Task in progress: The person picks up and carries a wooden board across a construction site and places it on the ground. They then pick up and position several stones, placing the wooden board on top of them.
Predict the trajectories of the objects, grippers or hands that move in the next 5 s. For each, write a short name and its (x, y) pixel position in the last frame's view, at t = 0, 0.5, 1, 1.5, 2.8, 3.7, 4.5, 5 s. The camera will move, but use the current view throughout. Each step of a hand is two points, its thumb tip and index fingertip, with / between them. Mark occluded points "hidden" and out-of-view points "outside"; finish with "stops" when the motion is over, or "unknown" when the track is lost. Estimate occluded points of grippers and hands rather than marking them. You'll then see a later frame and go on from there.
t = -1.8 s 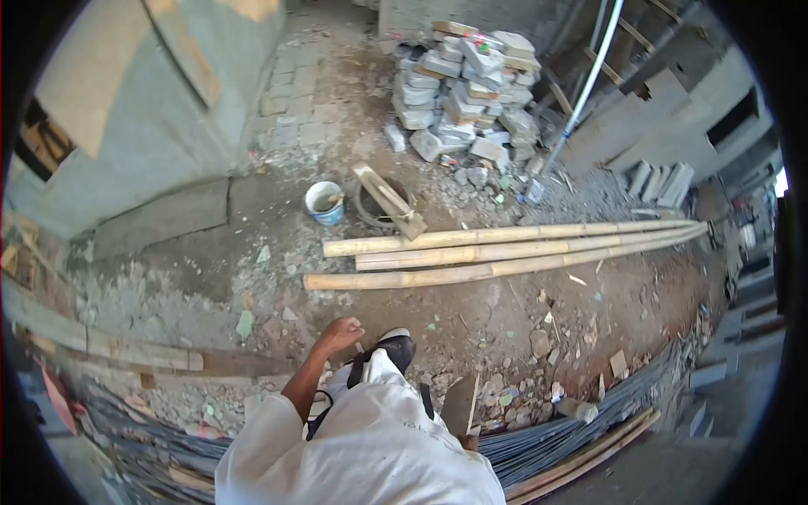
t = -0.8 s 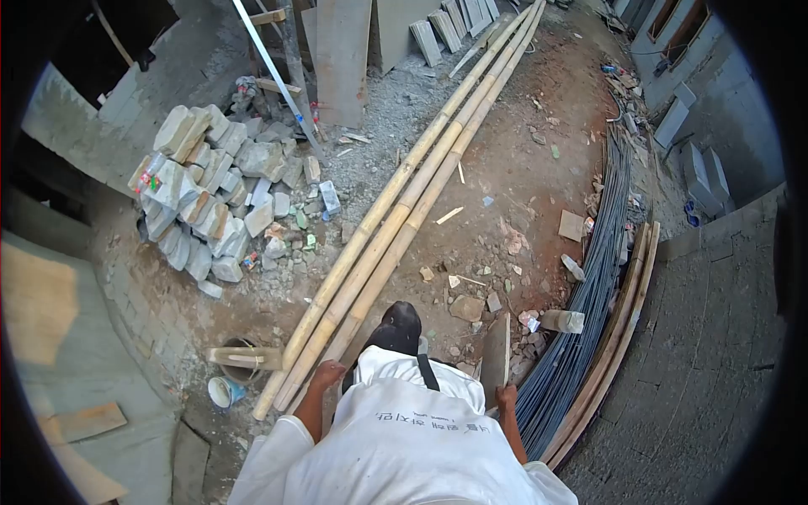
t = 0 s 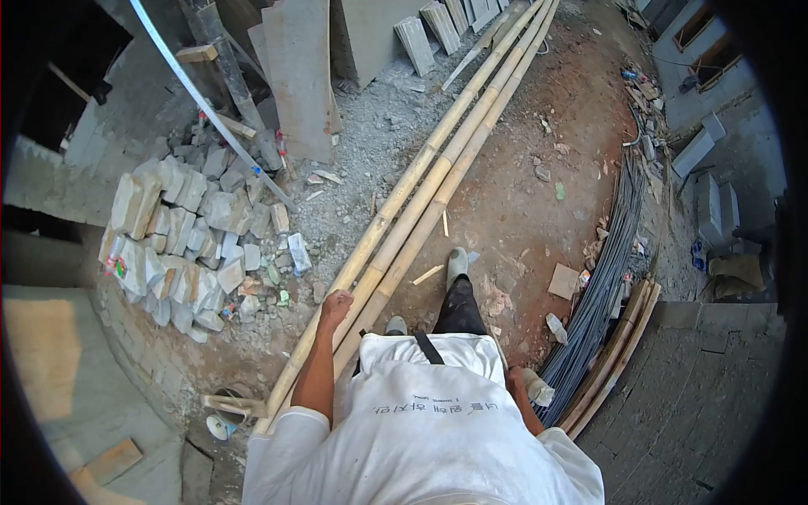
large notched plywood board: (300, 76) (300, 76) (300, 76) (300, 76) (213, 97) (220, 95) (345, 11) (350, 5)
short narrow wooden plank: (500, 356) (526, 245) (396, 102) (362, 111) stops
left hand: (352, 296)/(351, 293) (387, 300)/(388, 300) (375, 249)/(376, 251) (336, 227)/(336, 229) outside outside outside (252, 11)/(248, 20)
right hand: (502, 363)/(503, 368) (539, 229)/(540, 227) (434, 77)/(437, 70) outside (289, 19)/outside (318, 13)/outside outside outside

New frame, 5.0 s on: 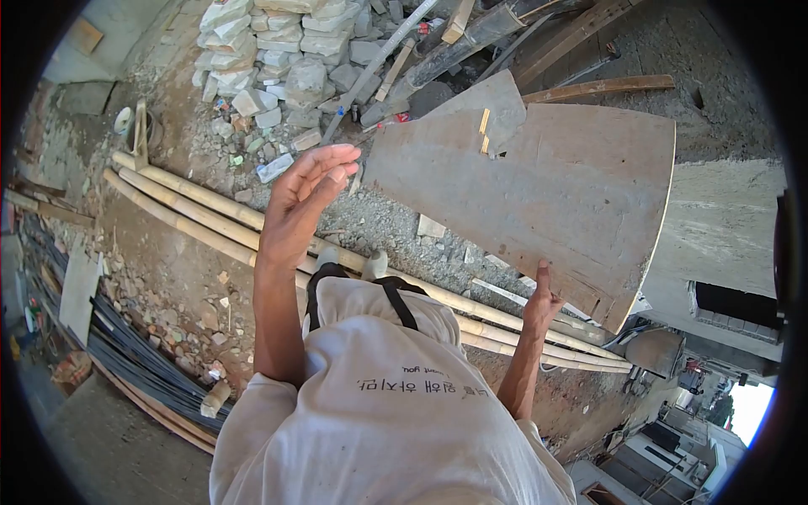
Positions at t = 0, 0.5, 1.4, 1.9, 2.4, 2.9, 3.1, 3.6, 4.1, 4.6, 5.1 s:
large notched plywood board: (537, 196) (546, 203) (557, 182) (410, 72) (316, 72) (366, 80) (361, 83) (268, 77) outside (126, 2) (108, 13)
left hand: (341, 165)/(352, 147) (499, 87)/(493, 65) (685, 162)/(672, 125) outside (197, 6)/(198, 5) (116, 110)/(122, 90) (103, 140)/(113, 117) (71, 173)/(79, 159) (27, 211)/(33, 204) (47, 308)/(49, 307) (38, 226)/(40, 226)
right hand: (539, 261)/(540, 260) (534, 271)/(544, 262) (599, 282)/(612, 267) (565, 150)/(582, 125) (456, 160)/(469, 134) (424, 149)/(430, 143) (410, 143)/(426, 134) (298, 99)/(315, 105) (143, 26)/(179, 26) unknown

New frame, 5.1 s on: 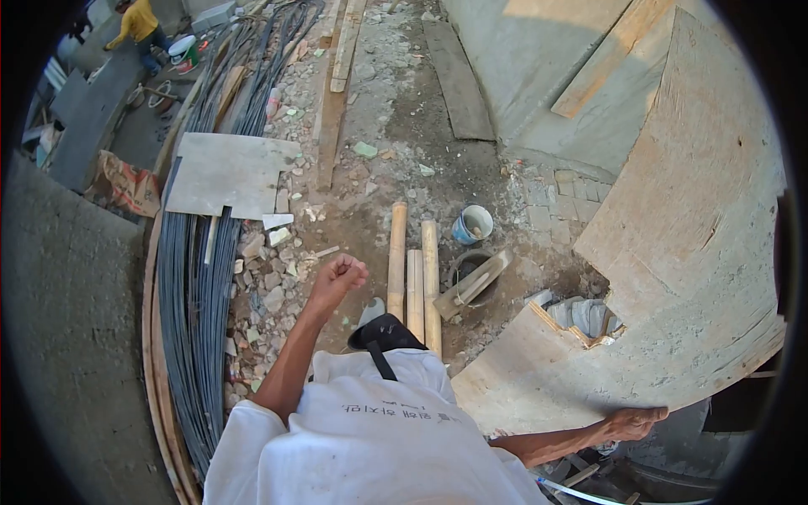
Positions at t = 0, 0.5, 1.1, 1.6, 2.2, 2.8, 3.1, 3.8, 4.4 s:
large notched plywood board: (669, 271) (644, 129) (586, 50) outside outside outside outside outside outside
left hand: (360, 261)/(361, 265) (334, 121)/(334, 127) (426, 29)/(427, 32) outside outside outside outside outside outside
right hand: (663, 410)/(651, 398) (685, 207)/(677, 238) (607, 70)/(616, 98) outside/(550, 1) outside outside outside outside outside

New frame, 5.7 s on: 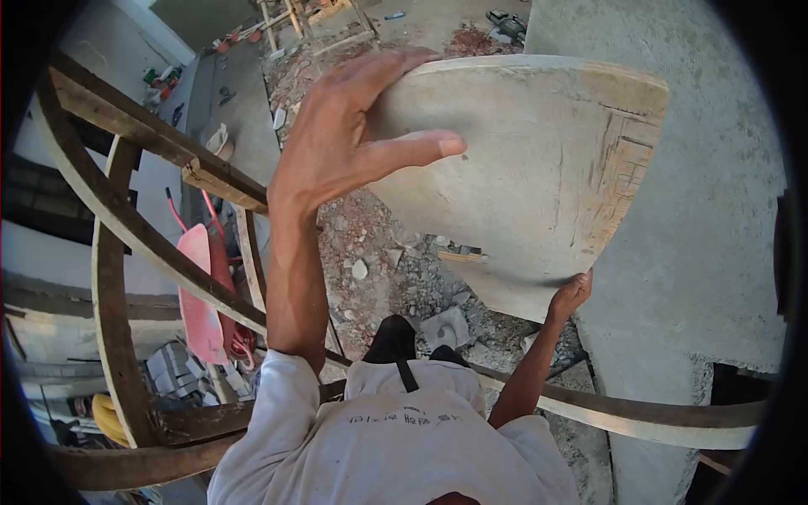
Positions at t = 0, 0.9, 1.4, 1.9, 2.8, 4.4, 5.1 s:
large notched plywood board: (524, 177) (472, 60) (490, 71) (475, 94) (458, 120) (468, 161) (515, 224)
left hand: (449, 143)/(431, 60) (437, 24)/(438, 23) (441, 29)/(455, 40) unknown
right hand: (587, 270)/(575, 275) (556, 66)/(574, 94) (527, 54)/(518, 66) unknown

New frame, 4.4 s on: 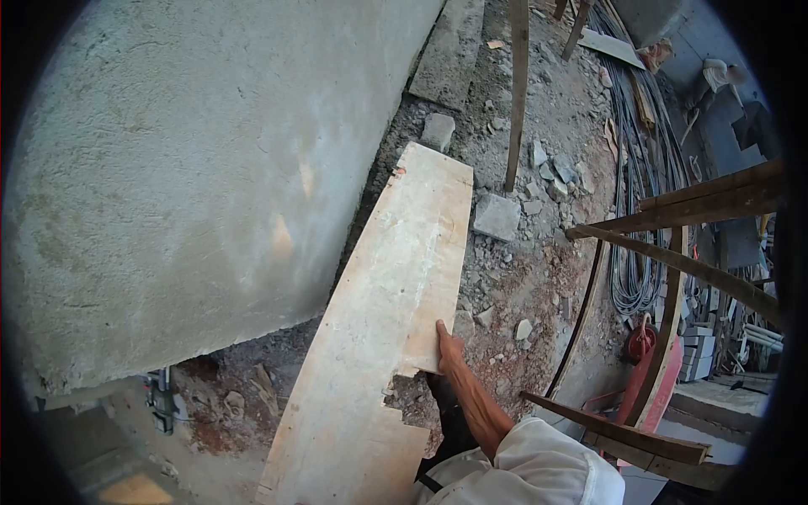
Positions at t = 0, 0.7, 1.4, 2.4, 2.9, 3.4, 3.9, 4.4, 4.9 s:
large notched plywood board: (372, 335) (389, 231) (385, 272) (381, 274) (364, 274) (367, 262) (370, 289) (359, 305) (361, 314)
left hand: outside/(295, 504) (341, 348)/(358, 340) (342, 347)/(354, 345) (342, 343)/(348, 333) (332, 334)/(337, 328) (331, 334)/(333, 331) (333, 334)/(334, 330) (335, 336)/(340, 338) (356, 344)/(364, 341)
right hand: (438, 319)/(440, 329) (447, 302)/(460, 288) (437, 293)/(452, 287) (405, 280)/(406, 284) (480, 300)/(482, 297) (463, 318)/(470, 307) (441, 343)/(437, 343) (387, 340)/(386, 330) (400, 345)/(403, 338)

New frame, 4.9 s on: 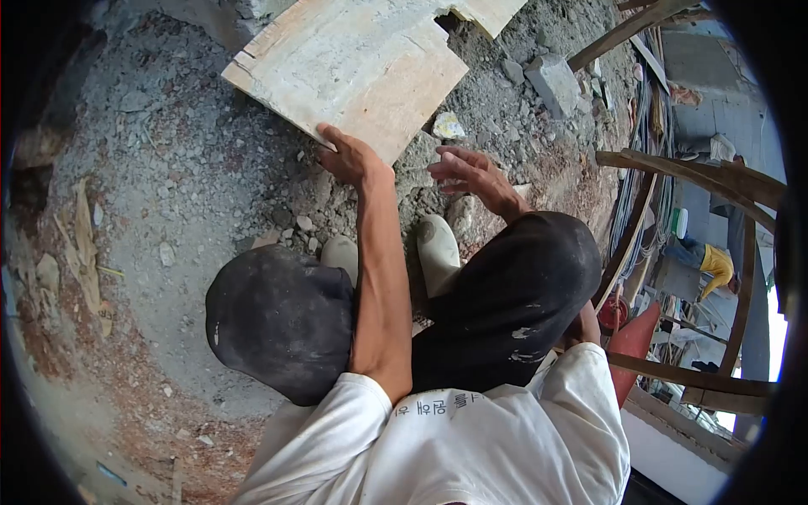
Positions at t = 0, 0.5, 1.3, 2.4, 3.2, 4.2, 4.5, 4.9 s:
large notched plywood board: (372, 57) (383, 48) (389, 23) (398, 8) (391, 22) (411, 29) (416, 25) (413, 33)
square gray concrete block: (554, 85) (554, 85) (560, 82) (539, 107) (510, 108) (433, 135) (391, 161) (384, 158)
left hand: (321, 126)/(332, 138) (322, 119)/(332, 130) (315, 124)/(308, 137) (308, 128)/(298, 142) (304, 128)/(304, 130) (312, 125)/(309, 127) (315, 124)/(310, 125) (323, 123)/(320, 126)
right hand: (453, 154)/(440, 152) (479, 245)/(488, 252) (537, 54)/(552, 50) (530, 100)/(535, 87) (539, 94)/(551, 95) (488, 113)/(477, 99) (418, 111)/(404, 100) (423, 116)/(413, 109)

